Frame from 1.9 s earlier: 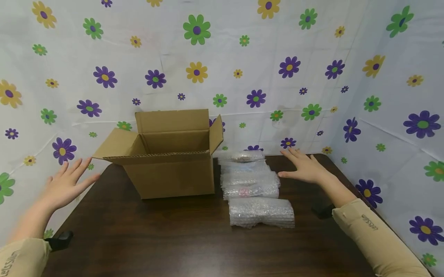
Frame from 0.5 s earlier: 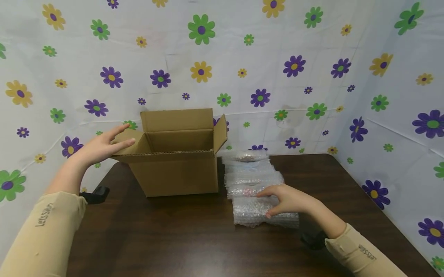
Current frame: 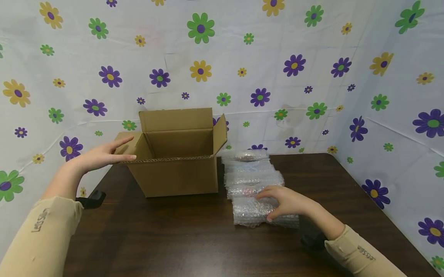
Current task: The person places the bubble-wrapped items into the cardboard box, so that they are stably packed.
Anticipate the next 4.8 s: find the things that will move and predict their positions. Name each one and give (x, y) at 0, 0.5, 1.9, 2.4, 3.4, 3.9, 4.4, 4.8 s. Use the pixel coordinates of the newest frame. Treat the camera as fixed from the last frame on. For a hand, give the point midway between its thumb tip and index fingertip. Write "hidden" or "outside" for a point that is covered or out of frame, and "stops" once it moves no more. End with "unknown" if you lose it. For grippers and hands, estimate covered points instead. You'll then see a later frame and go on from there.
large bubble-wrapped bundle: (264, 212) (264, 212) (265, 213) (263, 204) (259, 184) (248, 177) (229, 163) (210, 143)
left hand: (130, 146) (133, 156) stops
right hand: (261, 211) (259, 212) (257, 211) (254, 201) (249, 180) (237, 172) (218, 158) (201, 138)

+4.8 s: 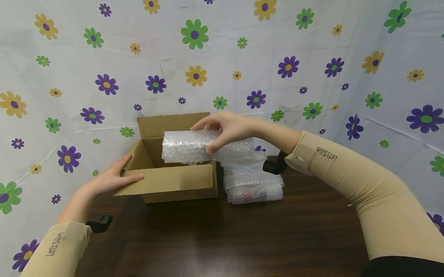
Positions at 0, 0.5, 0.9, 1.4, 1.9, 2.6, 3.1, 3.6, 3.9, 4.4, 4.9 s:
large bubble-wrapped bundle: (207, 146) (187, 140) (175, 141) (167, 143) (169, 148) (170, 153) (172, 153) (171, 149) (171, 152) (173, 156) hidden
right hand: (198, 141) (177, 134) (166, 136) (158, 139) (159, 143) (160, 148) (161, 149) (161, 145) (161, 147) (163, 153) (163, 150)

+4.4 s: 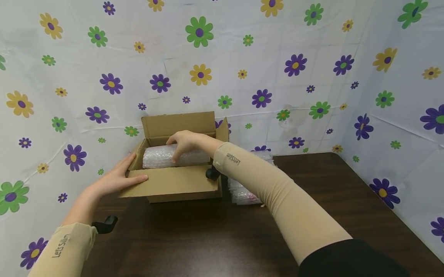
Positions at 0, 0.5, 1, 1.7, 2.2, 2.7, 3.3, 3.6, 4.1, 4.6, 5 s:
bubble-wrapped item with pink label: (249, 198) (249, 198) (249, 198) (249, 198) (249, 198) (249, 198) (249, 198) (259, 204) (260, 202) (261, 202) (264, 196)
right hand: (167, 152) (167, 150) (168, 143) (211, 133) (242, 160) (252, 187) (255, 196) (255, 198) (256, 199) (257, 198) (259, 192)

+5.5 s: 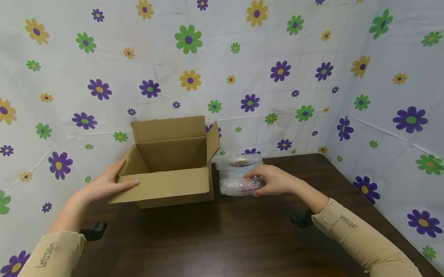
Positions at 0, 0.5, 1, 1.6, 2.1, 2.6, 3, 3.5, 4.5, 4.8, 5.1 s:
bubble-wrapped item with pink label: (253, 185) (253, 180) (250, 173) (239, 166) (228, 152) (207, 140) (186, 138) (173, 137) (168, 138) (172, 138) (172, 139)
right hand: (249, 187) (250, 183) (248, 176) (238, 167) (225, 151) (203, 139) (181, 138) (166, 136) (161, 137) (166, 137) (167, 137)

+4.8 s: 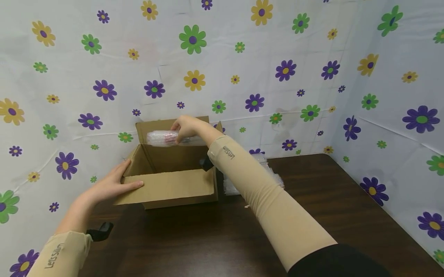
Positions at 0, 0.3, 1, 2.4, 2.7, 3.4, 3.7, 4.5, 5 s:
bubble-wrapped item with pink label: (176, 138) (177, 139) (174, 134) (180, 144) (192, 167) stops
right hand: (171, 137) (171, 138) (168, 133) (176, 142) (176, 142) (176, 138) (191, 121) (236, 142) (249, 170)

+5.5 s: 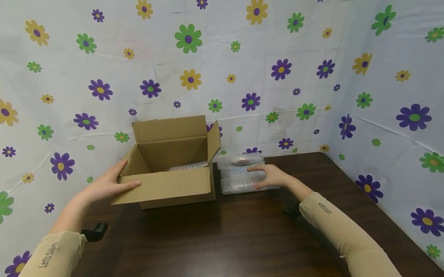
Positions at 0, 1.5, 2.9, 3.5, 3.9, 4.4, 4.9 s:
whitish bubble-wrapped item: (250, 183) (249, 182) (249, 176) (250, 178) (250, 178) (251, 178) (252, 171)

